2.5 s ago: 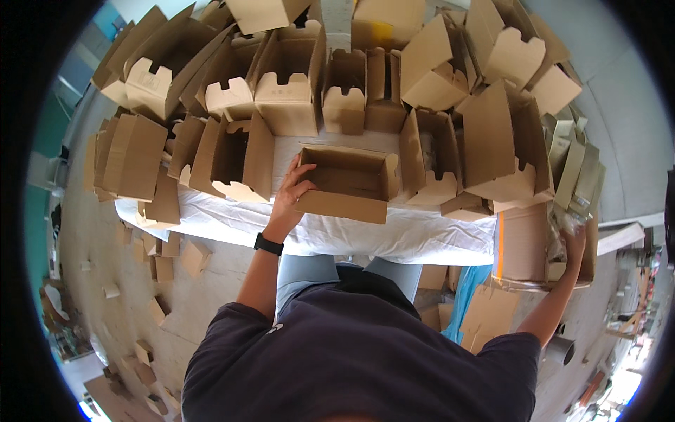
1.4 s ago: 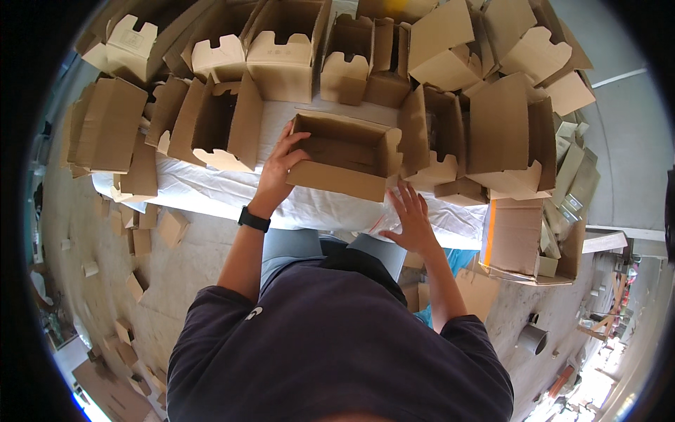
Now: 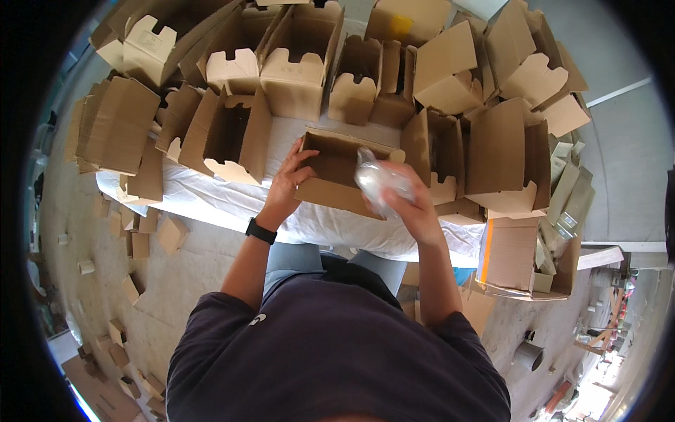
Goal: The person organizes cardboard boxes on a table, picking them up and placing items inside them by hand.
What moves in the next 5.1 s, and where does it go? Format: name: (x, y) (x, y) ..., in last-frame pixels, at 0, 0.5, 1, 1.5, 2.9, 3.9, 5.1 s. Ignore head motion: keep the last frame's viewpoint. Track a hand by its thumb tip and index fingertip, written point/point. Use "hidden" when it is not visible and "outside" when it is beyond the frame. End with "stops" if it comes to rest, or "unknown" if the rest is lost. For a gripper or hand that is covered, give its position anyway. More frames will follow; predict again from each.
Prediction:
item wrapped in clear plastic: (382, 184) (330, 166) (331, 165) (336, 169) stops
left hand: (312, 181)/(311, 179) (313, 180)/(314, 179) (313, 178)/(313, 177) (311, 180)/(313, 178) (306, 179)/(308, 178) (307, 188)/(312, 164) (311, 188)/(308, 173)
right hand: (379, 202)/(372, 177) (331, 178)/(325, 157) (320, 171)/(323, 174) (377, 182)/(375, 164) (373, 206)/(388, 171) (402, 178)/(409, 154) (388, 187)/(394, 148)

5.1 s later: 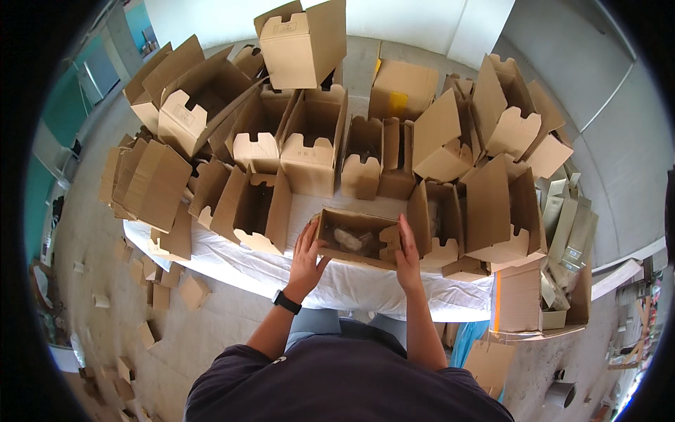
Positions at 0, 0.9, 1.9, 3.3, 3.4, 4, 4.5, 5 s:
left hand: (328, 258)/(325, 244) (323, 258)/(325, 245) (326, 258)/(324, 245) (340, 258)/(299, 226) (344, 261)/(302, 227) (347, 266)/(308, 228) (343, 264)/(319, 227) (335, 260)/(323, 232)
right hand: (397, 254)/(400, 218) (398, 255)/(387, 231) (400, 253)/(390, 240) stops

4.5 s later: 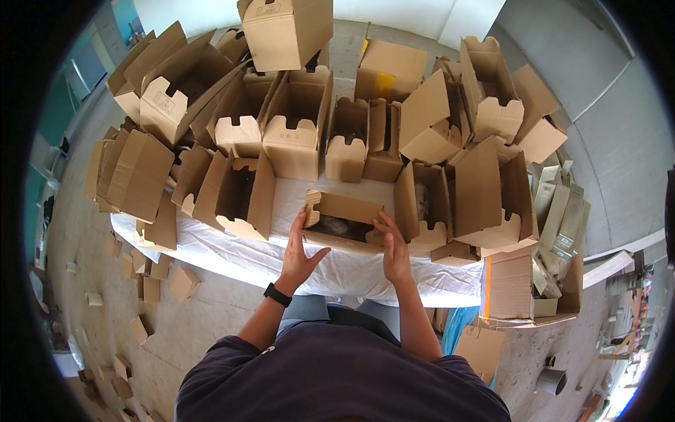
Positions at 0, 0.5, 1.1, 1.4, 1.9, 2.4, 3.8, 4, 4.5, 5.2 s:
left hand: (328, 250)/(303, 211) (320, 245)/(308, 217) (313, 236)/(307, 218) (312, 233)/(306, 218) (313, 229)/(306, 220) (315, 227)/(303, 211) (310, 227)/(303, 206) (312, 228)/(302, 206) (325, 235)/(315, 205) (324, 232)/(301, 191)
right hand: (389, 233)/(376, 223) (390, 234)/(377, 224) (393, 248)/(378, 220) (383, 249)/(379, 220) (378, 235)/(381, 219) (375, 235)/(388, 216) (358, 251)/(365, 201) (359, 249)/(363, 202) (359, 251)/(360, 209) (357, 238)/(370, 198)

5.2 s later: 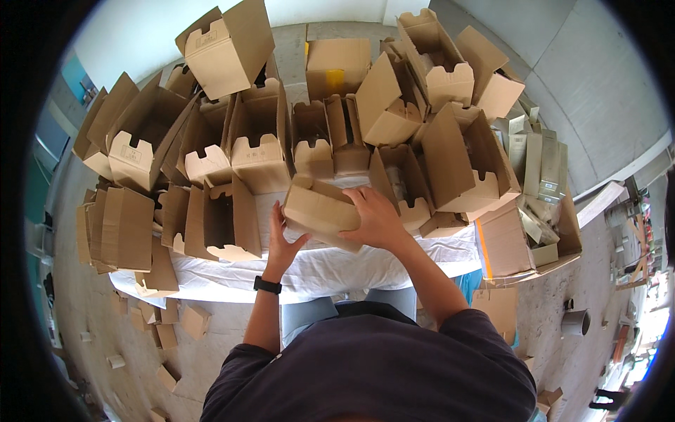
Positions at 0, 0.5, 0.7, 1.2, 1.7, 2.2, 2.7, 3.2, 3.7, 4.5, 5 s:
small brown cardboard box with tabbed flaps: (325, 213) (338, 219) (339, 220) (338, 212) (347, 96) stops
open brown cardboard box with tabbed flaps: (224, 217) (224, 217) (224, 217) (224, 217) (224, 217) (224, 217) (224, 217) (224, 217) (224, 217) (218, 232) (316, 224)
left hand: (311, 236)/(280, 202) (312, 236)/(300, 218) (312, 236)/(300, 217) (311, 235)/(305, 219) (309, 236)/(305, 222) (310, 234)/(307, 221) (309, 234)/(307, 222) (309, 233)/(306, 220) (266, 264)/(228, 265) (242, 259)/(194, 262) (303, 260)/(265, 211)
right hand: (343, 233)/(345, 193) (351, 261)/(353, 214) (355, 260)/(353, 222) (357, 246)/(358, 234) (339, 131)/(351, 119) (318, 103)/(343, 90) (316, 103)/(348, 80) (333, 234)/(339, 210) (352, 246)/(356, 227) (351, 247)/(355, 227) (370, 252)/(376, 228)

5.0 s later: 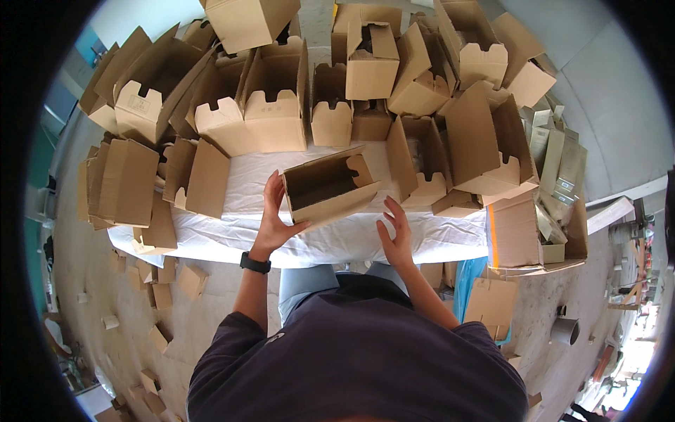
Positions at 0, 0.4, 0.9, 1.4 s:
open brown cardboard box with tabbed flaps: (328, 188) (340, 187) (344, 181) (342, 178)
left hand: (310, 224)/(275, 170) (315, 220)/(287, 161) (322, 211)/(301, 157) (321, 210)/(300, 154)
right hand: (379, 223)/(389, 199) (384, 224)/(394, 197) (384, 224)/(393, 200) (360, 190)/(359, 178)

